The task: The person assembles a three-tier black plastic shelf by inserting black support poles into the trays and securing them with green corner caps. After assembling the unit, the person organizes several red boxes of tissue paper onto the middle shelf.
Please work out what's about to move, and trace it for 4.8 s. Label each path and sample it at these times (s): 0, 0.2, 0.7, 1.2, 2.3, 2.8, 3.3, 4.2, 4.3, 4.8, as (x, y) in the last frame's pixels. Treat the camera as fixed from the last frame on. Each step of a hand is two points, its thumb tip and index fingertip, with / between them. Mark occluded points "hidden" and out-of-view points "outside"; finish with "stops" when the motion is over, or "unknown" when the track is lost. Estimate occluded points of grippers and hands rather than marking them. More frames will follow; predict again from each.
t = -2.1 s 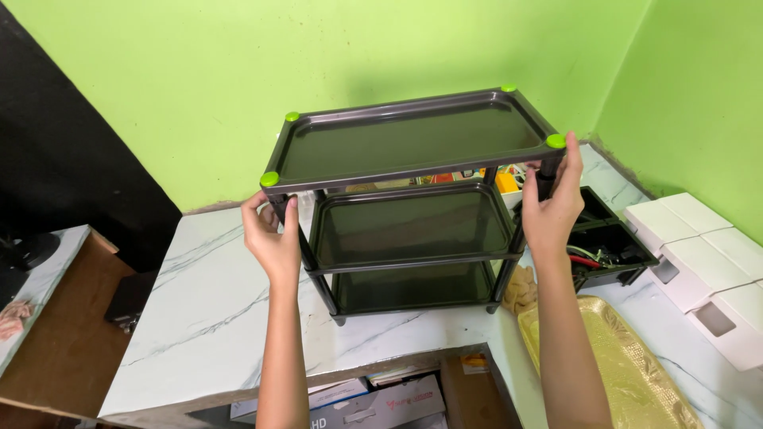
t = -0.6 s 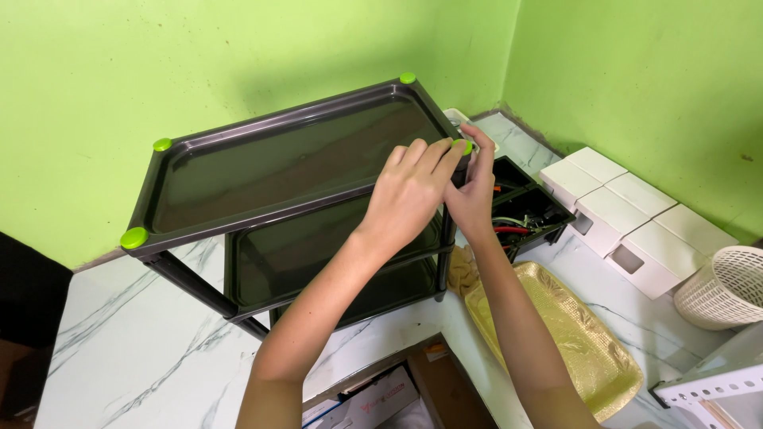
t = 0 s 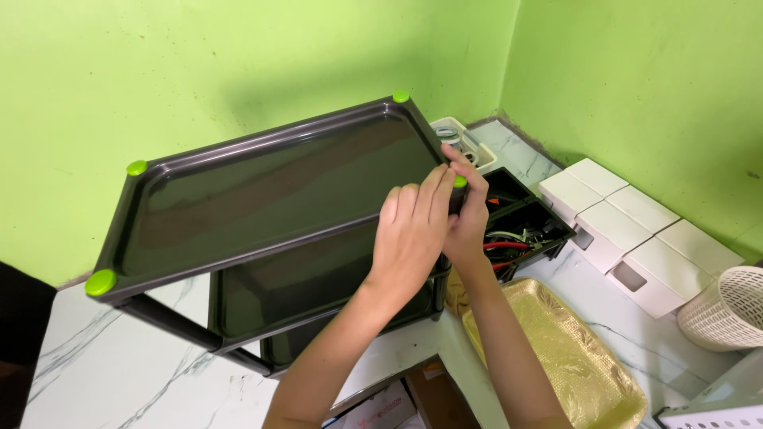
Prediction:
black three-tier plastic shelf with green caps: (298, 244) (297, 246) (295, 240) (309, 244) (323, 248) (326, 251) (339, 244) (347, 239) (345, 237) (351, 231)
left hand: (449, 219)/(446, 166) (453, 214)/(446, 172) (454, 210)/(444, 176) (471, 225)/(457, 167) (432, 98)/(409, 90) (397, 127)/(372, 101) (165, 148)/(146, 142) (144, 172)/(195, 172) (148, 169)/(197, 170) (157, 167)/(169, 154)
right hand: (439, 192)/(458, 163) (431, 192)/(454, 171) (429, 188)/(453, 176) (478, 159)/(474, 139) (431, 107)/(407, 98) (402, 85)/(398, 91) (241, 164)/(252, 138) (120, 170)/(156, 173) (125, 167)/(158, 174) (118, 288)/(147, 239)

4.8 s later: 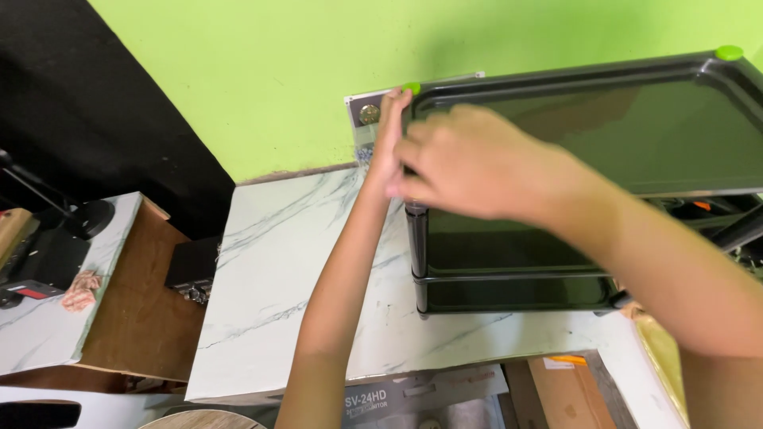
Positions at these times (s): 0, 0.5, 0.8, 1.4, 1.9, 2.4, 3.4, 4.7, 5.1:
black three-tier plastic shelf with green caps: (554, 203) (574, 208) (584, 207) (575, 209) (580, 208) (582, 207) (564, 224) (509, 226) (470, 248)
left hand: (403, 96)/(409, 86) (396, 207)/(447, 185) (481, 263)/(455, 185) (473, 248)/(447, 216) (460, 242)/(452, 217) (426, 141)/(456, 117) (445, 123)/(433, 113) (395, 304)/(390, 293) (348, 340)/(340, 316)
right hand: (398, 197)/(420, 160) (411, 262)/(445, 192) (430, 225)/(456, 196) (454, 234)/(465, 218) (452, 230)/(465, 217) (434, 188)/(452, 170) (446, 129)/(417, 105) (631, 295)/(633, 277) (621, 308)/(604, 283)

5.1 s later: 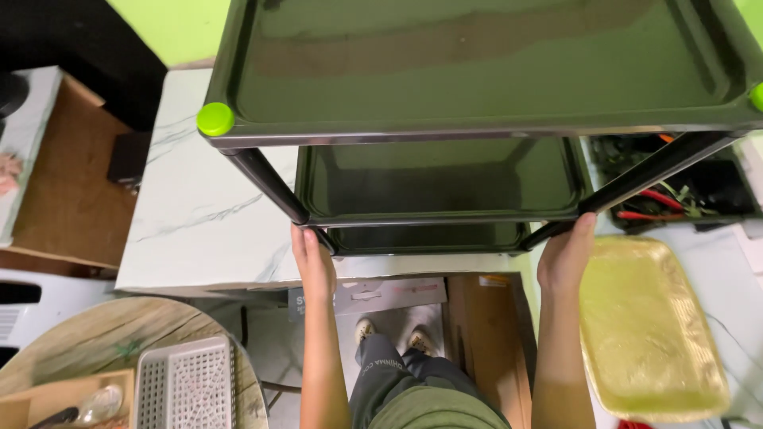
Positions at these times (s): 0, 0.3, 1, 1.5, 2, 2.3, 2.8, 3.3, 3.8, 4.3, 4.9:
black three-tier plastic shelf with green caps: (447, 143) (336, 157) (188, 153) (179, 93) (205, 85) (204, 82) (204, 56) (216, 19) (222, 14) (240, 94) (240, 94)
left hand: (306, 230)/(299, 206) (205, 272)/(210, 253) (59, 277)/(75, 259) (60, 181)/(74, 175) (152, 187)/(132, 192) (190, 198)/(185, 189) (196, 156)/(193, 154) (221, 114)/(228, 116) (228, 111)/(234, 111) (271, 189)/(289, 182) (367, 216)/(383, 215)
right hand: (589, 214)/(578, 190) (479, 205)/(467, 187) (296, 199)/(305, 174) (275, 142)/(290, 131) (298, 176)/(315, 159) (302, 188)/(323, 168) (294, 164)/(323, 144) (295, 130)/(329, 105) (301, 131)/(328, 105) (328, 196)/(331, 178) (415, 236)/(418, 220)

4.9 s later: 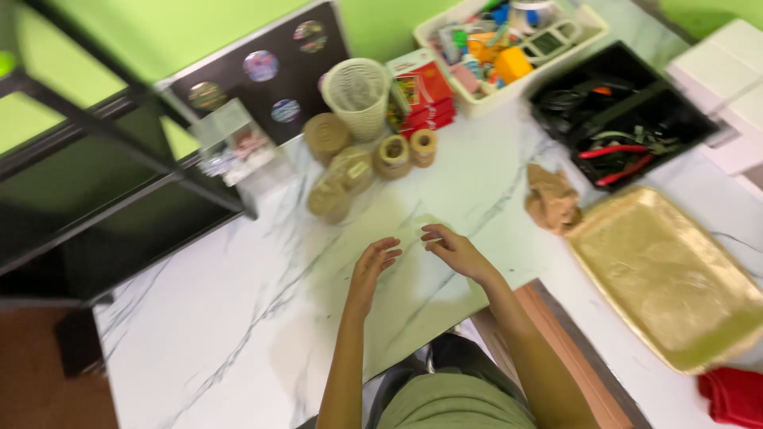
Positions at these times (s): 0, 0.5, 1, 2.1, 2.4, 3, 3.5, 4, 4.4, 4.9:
black toolbox with pliers: (620, 116) (620, 116) (620, 116) (600, 110) (603, 113) (607, 106) (613, 92) stops
crumpled tan cloth: (552, 199) (552, 199) (552, 199) (552, 199) (552, 199) (552, 199) (548, 187) (534, 149) (519, 145) (527, 132)
left hand: (382, 249)/(394, 241) (502, 220)/(513, 216) (552, 195)/(561, 193) (533, 145)/(528, 142) (536, 142)/(538, 140) (546, 136)/(545, 141) (532, 178)/(536, 171) (490, 169)/(493, 163) (459, 161)/(463, 153) (431, 165)/(434, 156)
right hand: (431, 243)/(425, 229) (567, 229)/(573, 205) (565, 248)/(570, 227) (612, 157)/(621, 172) (612, 163)/(623, 176) (622, 157)/(633, 169) (577, 192)/(604, 175) (527, 166)/(531, 148) (491, 174)/(498, 137) (459, 169)/(458, 137)

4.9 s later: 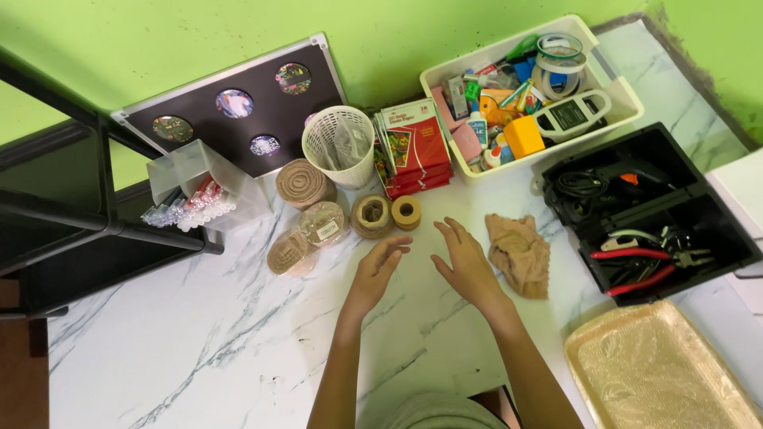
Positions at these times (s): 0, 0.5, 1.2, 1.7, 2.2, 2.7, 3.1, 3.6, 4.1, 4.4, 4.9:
stack of red photo paper packs: (412, 141) (412, 141) (412, 141) (412, 141) (412, 141) (412, 141) (407, 120) (413, 122) (413, 126) (413, 137) (425, 197)
left hand: (398, 253)/(406, 239) (400, 247)/(410, 235) (392, 243)/(402, 231) (420, 225)/(431, 216) (401, 189)/(407, 175) (393, 166)/(382, 146) (410, 143)/(399, 125) (419, 148)/(387, 133) (401, 139)/(404, 135) (399, 152)/(403, 150) (403, 228)/(392, 201)
right hand: (433, 258)/(438, 223) (434, 253)/(437, 223) (455, 219)/(460, 190) (461, 192)/(466, 165) (453, 195)/(458, 165) (440, 191)/(439, 169) (421, 150)/(432, 119) (429, 137)/(438, 117) (433, 138)/(440, 118) (445, 141)/(453, 125) (439, 207)/(447, 185)

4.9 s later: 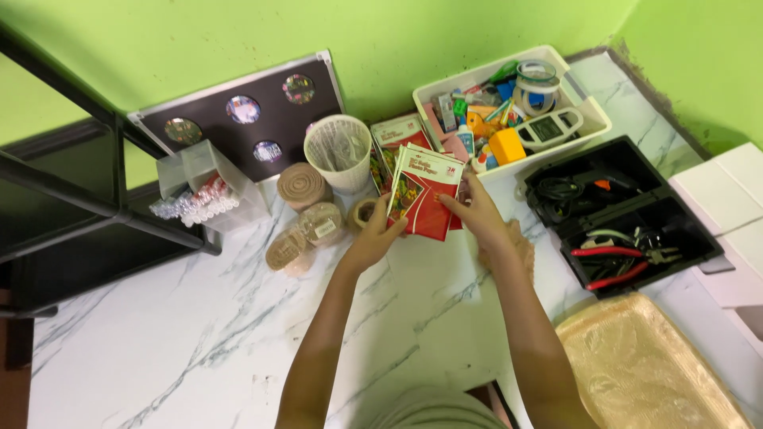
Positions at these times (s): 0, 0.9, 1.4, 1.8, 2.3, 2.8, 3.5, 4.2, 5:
stack of red photo paper packs: (426, 192) (383, 313) (339, 343) (204, 387) (114, 415) (0, 390) (33, 197) (68, 180) (73, 197)
left hand: (405, 220)/(394, 195) (383, 324)/(364, 288) (331, 355)/(324, 329) (203, 401)/(205, 378) outside/(128, 403) (20, 419)/(14, 373) (17, 213)/(30, 195) (84, 180)/(82, 181) (42, 347)/(29, 324)
right hand: (440, 199)/(447, 180) (397, 322)/(414, 285) (362, 352)/(370, 331) (241, 390)/(245, 361) (169, 421)/(169, 377) (75, 409)/(77, 337) (25, 301)/outside (74, 240)/(44, 222) (86, 352)/(50, 327)

